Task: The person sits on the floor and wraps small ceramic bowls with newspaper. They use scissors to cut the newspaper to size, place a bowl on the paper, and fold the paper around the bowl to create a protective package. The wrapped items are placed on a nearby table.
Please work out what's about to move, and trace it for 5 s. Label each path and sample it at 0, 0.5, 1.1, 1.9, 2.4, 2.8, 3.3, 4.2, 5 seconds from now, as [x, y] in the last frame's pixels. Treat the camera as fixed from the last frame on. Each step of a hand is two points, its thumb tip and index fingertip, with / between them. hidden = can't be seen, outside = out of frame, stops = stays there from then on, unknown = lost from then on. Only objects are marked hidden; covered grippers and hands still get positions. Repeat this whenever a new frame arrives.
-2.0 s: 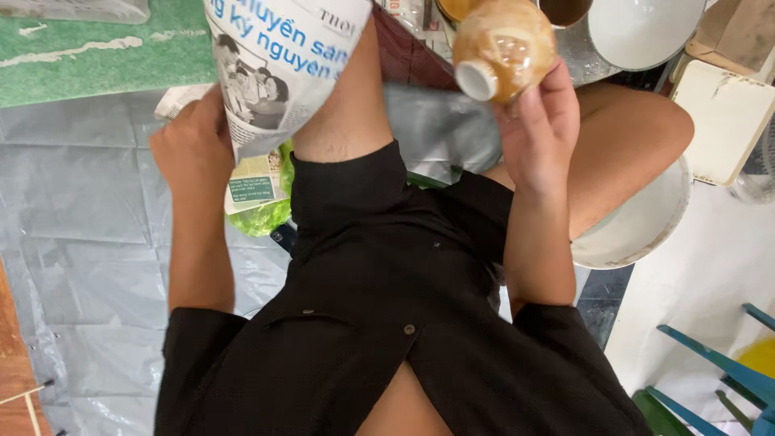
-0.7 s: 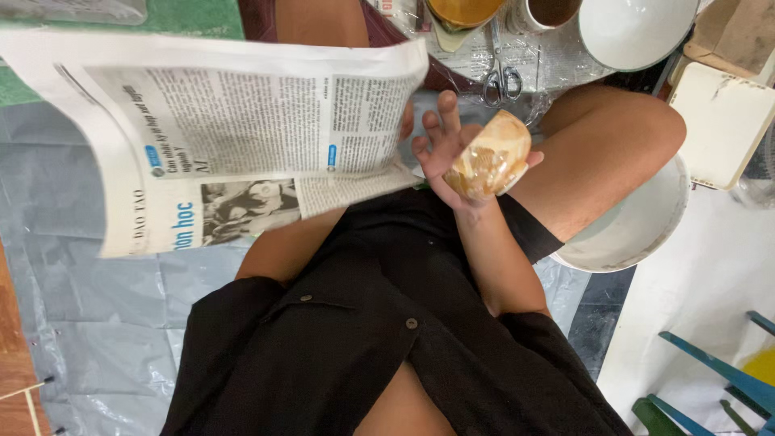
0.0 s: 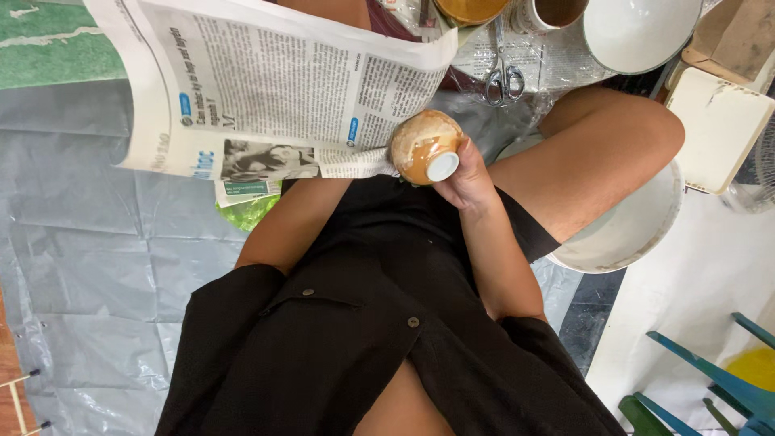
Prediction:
small brown-glazed bowl with white interior: [427, 148] [450, 136] [474, 103] [343, 119] [341, 122] [335, 117] [354, 98] [339, 117] [332, 136]
newspaper sheet with black-and-white photos: [279, 91] [325, 103] [333, 99] [330, 118] [355, 92] [328, 112] [363, 107] [362, 111] [326, 150]
left hand: [429, 83]/[439, 51] [183, 76]/[182, 52] [360, 170]/[374, 159] [244, 116]/[238, 98] [302, 152]/[291, 135] [261, 109]/[259, 102] [304, 139]/[314, 120] [318, 109]/[308, 79] [314, 133]/[309, 55]
right hand: [473, 144]/[425, 122] [489, 135]/[449, 110] [481, 117]/[476, 92] [358, 146]/[352, 146] [357, 150]/[352, 148] [355, 144]/[347, 144] [361, 141]/[352, 138] [363, 144]/[376, 114] [353, 161]/[328, 128]

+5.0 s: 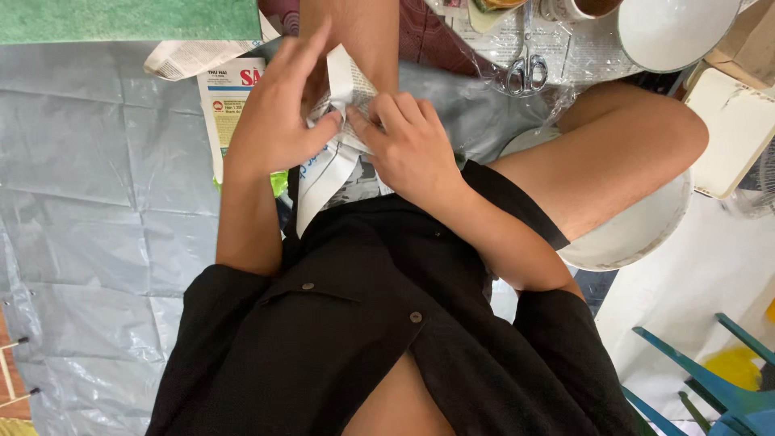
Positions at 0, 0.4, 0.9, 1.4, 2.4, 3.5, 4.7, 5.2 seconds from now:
small brown-glazed bowl with white interior: [351, 119] [356, 117] [364, 114] [361, 117] [363, 110] [365, 108] hidden hidden
newspaper sheet with black-and-white photos: [344, 133] [347, 145] [355, 141] [352, 144] [363, 114] [364, 104] hidden hidden
left hand: [332, 115]/[335, 29] [351, 101]/[364, 69] [355, 90]/[363, 75] [360, 113]/[358, 82] [352, 86]/[359, 60] [358, 144]/[359, 129] unknown
right hand: [370, 147]/[347, 110] [368, 166]/[364, 117] [404, 152]/[404, 133] [356, 208]/[361, 127] [365, 130]/[376, 117] [378, 153]/[370, 118] [392, 58]/outside [384, 56]/[403, 5]

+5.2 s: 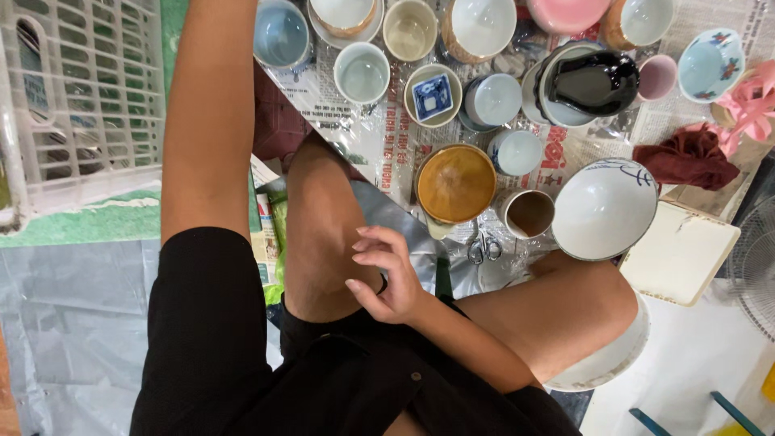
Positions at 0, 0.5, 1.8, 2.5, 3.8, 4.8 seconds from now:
newspaper sheet with blue headline: hidden hidden hidden hidden [382, 355] [356, 379]
right hand: [350, 280]/[363, 256] [329, 294]/[331, 263] [245, 347]/[233, 317] [244, 344]/[235, 313] [434, 292]/[419, 265] [421, 292]/[462, 256]

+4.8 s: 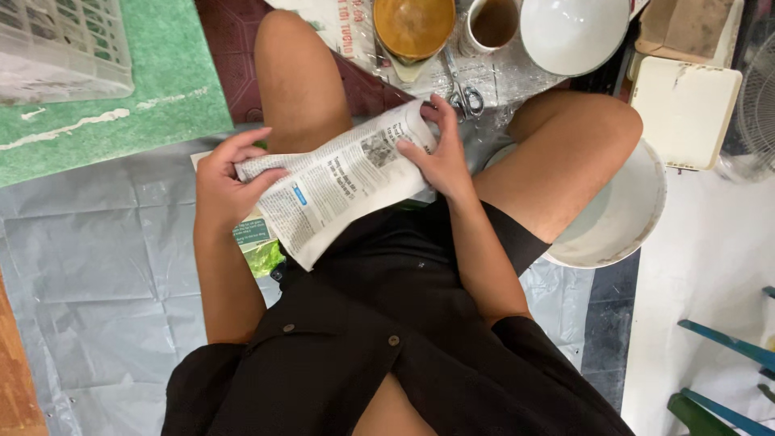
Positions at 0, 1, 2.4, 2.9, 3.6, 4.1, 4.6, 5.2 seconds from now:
newspaper sheet with blue headline: [339, 179] [349, 159] [412, 186] [406, 180] [371, 170] [273, 176] [297, 186] [303, 155]
small tan-glazed bowl with white interior: hidden hidden hidden hidden [351, 36] [312, 176] [339, 149] [307, 217]
left hand: [283, 174]/[268, 133] [256, 146]/[245, 145] [320, 134]/[330, 132] [318, 143]/[323, 148] [277, 141]/[279, 130] [221, 153]/[225, 150] [256, 166]/[229, 153] [261, 141]/[252, 136]
right hand: [403, 144]/[434, 97] [444, 112]/[434, 119] outside unknown

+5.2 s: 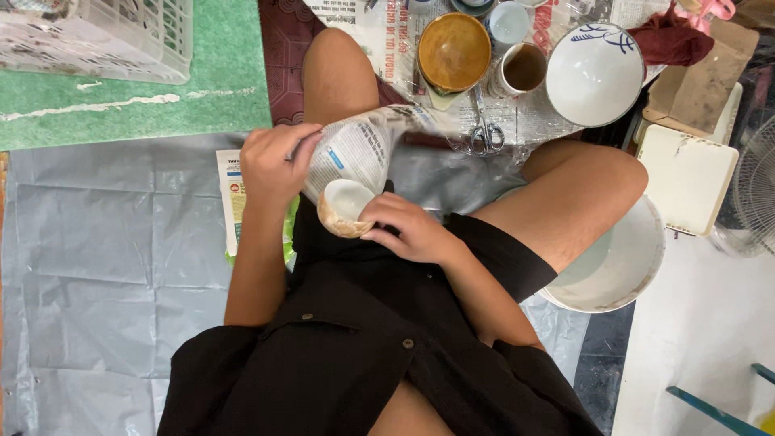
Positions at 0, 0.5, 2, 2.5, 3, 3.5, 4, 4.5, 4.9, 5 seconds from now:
newspaper sheet with blue headline: [354, 151] [343, 175] [352, 165] [394, 145] [392, 143] [391, 137] [384, 132] [383, 129] [390, 129] [392, 129]
small tan-glazed bowl with white interior: [348, 207] [355, 153] [358, 166] [362, 158] [359, 161] [354, 162] [351, 155] stops
left hand: [319, 134]/[314, 128] [287, 131]/[285, 125] [279, 150]/[270, 120] [354, 195]/[357, 185] [357, 196]/[352, 187] [346, 177]/[328, 186] [330, 208]/[314, 205] [347, 187]/[336, 197] [346, 202]/[350, 173] [345, 202]/[348, 173]
right hand: [366, 238]/[364, 220] [365, 192]/[359, 179] [368, 195]/[358, 188] [366, 194]/[362, 185] [364, 194]/[350, 169] [362, 193]/[349, 173] [359, 186]/[348, 177] [359, 190]/[350, 180] [367, 187]/[360, 175] [369, 197]/[364, 172]

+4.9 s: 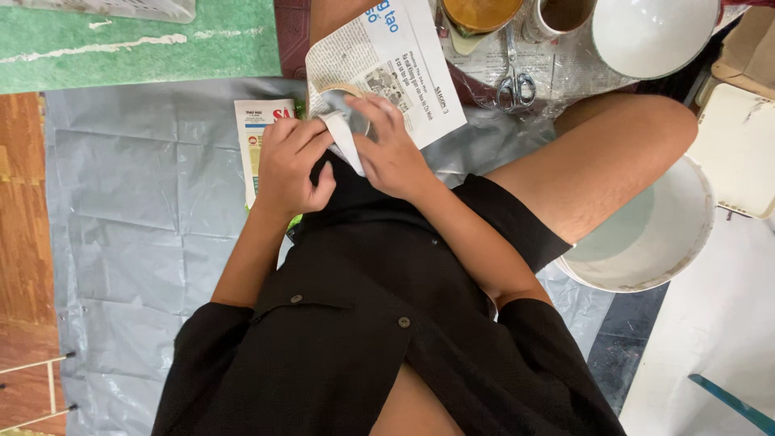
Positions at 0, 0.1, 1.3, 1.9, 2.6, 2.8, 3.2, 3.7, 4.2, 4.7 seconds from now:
newspaper sheet with blue headline: [381, 82] [383, 83] [373, 77] [371, 90] [346, 98] [344, 93] [341, 104] [347, 98] [343, 112] [326, 124]
small tan-glazed bowl with white interior: [339, 113] [334, 117] [337, 114] [332, 112] [331, 106] [330, 106] [333, 115] [333, 122] [336, 122] [327, 128]
left hand: [330, 167]/[332, 134] [330, 167]/[332, 135] [341, 146]/[336, 147] [349, 152]/[330, 144] [342, 143]/[324, 131] [342, 145]/[309, 123] [359, 158]/[343, 136] [345, 150]/[327, 121] [344, 156]/[329, 137] [339, 151]/[314, 120]
right hand: [356, 151]/[348, 136] [357, 162]/[351, 133] [344, 139]/[351, 129] [427, 137]/[409, 116] [332, 127]/[326, 100] [331, 124]/[327, 70] [341, 130]/[318, 59] [337, 129]/[378, 35] [360, 99]/[355, 83] [339, 161]/[325, 123]

